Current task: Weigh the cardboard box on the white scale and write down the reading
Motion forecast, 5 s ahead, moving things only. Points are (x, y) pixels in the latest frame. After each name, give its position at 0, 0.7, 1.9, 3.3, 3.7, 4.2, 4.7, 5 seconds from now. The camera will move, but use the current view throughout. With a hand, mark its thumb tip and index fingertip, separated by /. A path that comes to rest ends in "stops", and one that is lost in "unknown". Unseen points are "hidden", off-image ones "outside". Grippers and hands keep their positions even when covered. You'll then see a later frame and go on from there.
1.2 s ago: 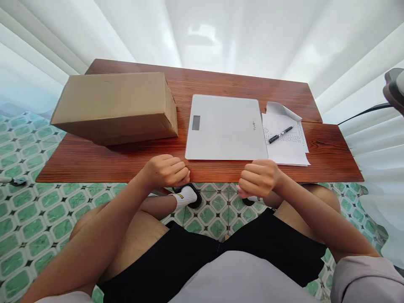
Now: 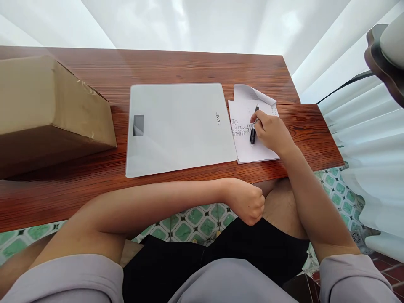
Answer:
black pen: (255, 125) (272, 127) (277, 132) (277, 129) (254, 115) (253, 118) (250, 120) (250, 120)
left hand: (258, 206)/(247, 207) (258, 205)/(249, 207) (258, 205)/(250, 208) (259, 206)/(250, 209) (259, 206)/(251, 210) (260, 207)/(251, 211) (230, 198)/(217, 203) (172, 182)/(153, 205)
right hand: (259, 123)/(251, 123) (260, 118)/(254, 123) (249, 125)/(259, 135) (259, 116)/(262, 115) (266, 117)/(266, 109) (268, 121)/(264, 113) (268, 111)/(264, 113) (255, 119)/(256, 128)

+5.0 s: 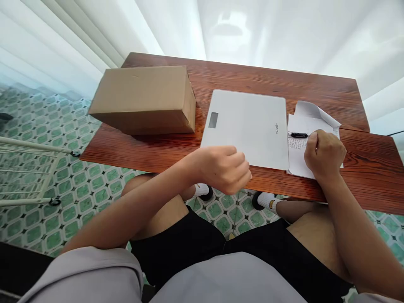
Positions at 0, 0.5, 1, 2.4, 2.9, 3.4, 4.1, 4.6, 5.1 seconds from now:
brown cardboard box: (145, 98) (145, 98) (145, 98) (150, 99) (162, 75) (221, 73) (273, 103) (269, 107) (268, 110)
left hand: (245, 169)/(229, 181) (221, 160)/(209, 169) (190, 137)/(184, 150) unknown
right hand: (315, 136)/(312, 145) (306, 142)/(311, 150) (308, 145)/(314, 153) (166, 97)/(184, 73) (183, 86)/(205, 45) (244, 123)/(278, 64) (296, 136)/(314, 104) (296, 135)/(307, 104) (296, 132)/(301, 109)

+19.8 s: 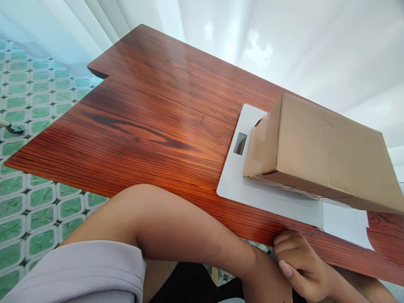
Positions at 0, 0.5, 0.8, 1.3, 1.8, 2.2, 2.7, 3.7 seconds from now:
brown cardboard box: (322, 151) (322, 151) (322, 151) (322, 151) (322, 151) (322, 151) (322, 161) (284, 121)
right hand: (282, 267)/(297, 276) (261, 262)/(275, 272) (242, 256)/(252, 253) (271, 249)/(271, 242) (383, 232)/(371, 231) (387, 200)/(376, 174) (378, 201)/(357, 169) (352, 167)/(323, 140)

